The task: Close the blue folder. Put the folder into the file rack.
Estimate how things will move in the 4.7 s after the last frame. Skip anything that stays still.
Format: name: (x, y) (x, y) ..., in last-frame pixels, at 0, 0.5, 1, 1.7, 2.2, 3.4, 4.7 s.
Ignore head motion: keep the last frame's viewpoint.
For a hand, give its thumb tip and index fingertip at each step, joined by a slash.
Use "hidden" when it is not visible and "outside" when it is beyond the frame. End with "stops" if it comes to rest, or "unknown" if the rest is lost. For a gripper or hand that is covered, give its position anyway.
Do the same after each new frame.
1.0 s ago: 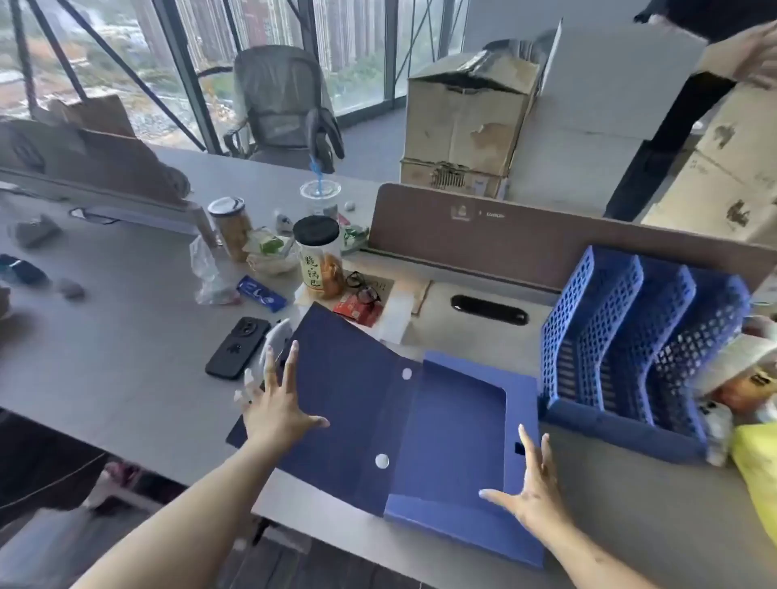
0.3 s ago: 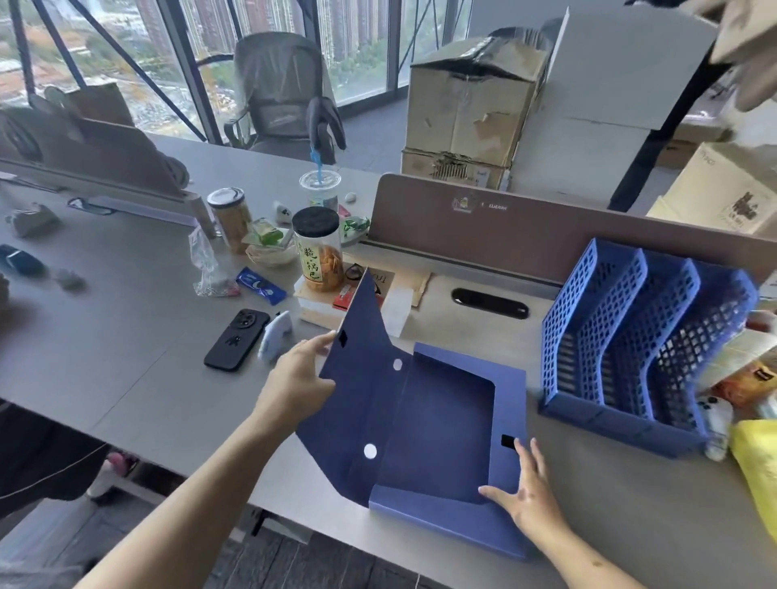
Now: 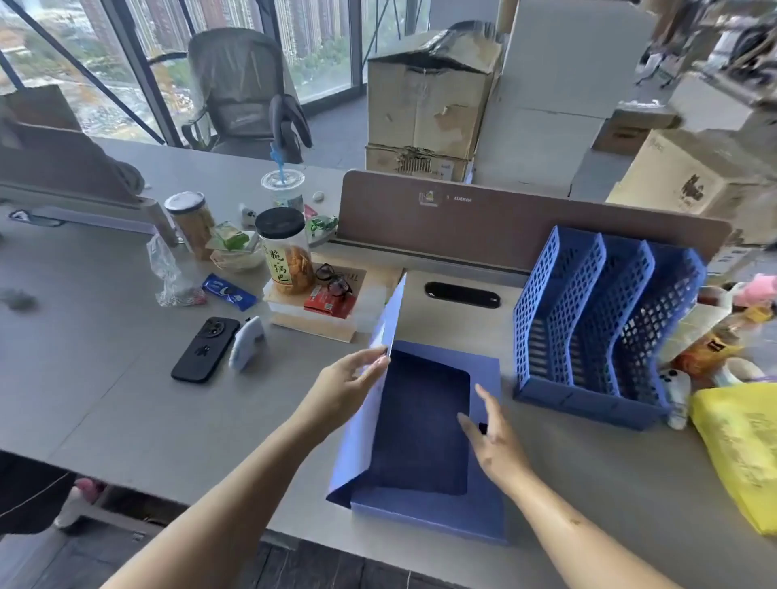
blue box folder: (419, 431) (425, 423) (438, 430) (443, 436) (440, 437) (554, 357) (633, 274)
left hand: (387, 360)/(389, 348) (418, 398)/(373, 374) (438, 421)/(387, 384) (443, 431)/(393, 381) (433, 431)/(391, 382) (504, 375)/(488, 288) (669, 220)/(623, 194)
right hand: (459, 413)/(475, 384) (452, 405)/(474, 374) (470, 453)/(501, 408) (480, 473)/(509, 425) (485, 464)/(507, 422) (606, 362)/(666, 286) (613, 283)/(697, 256)

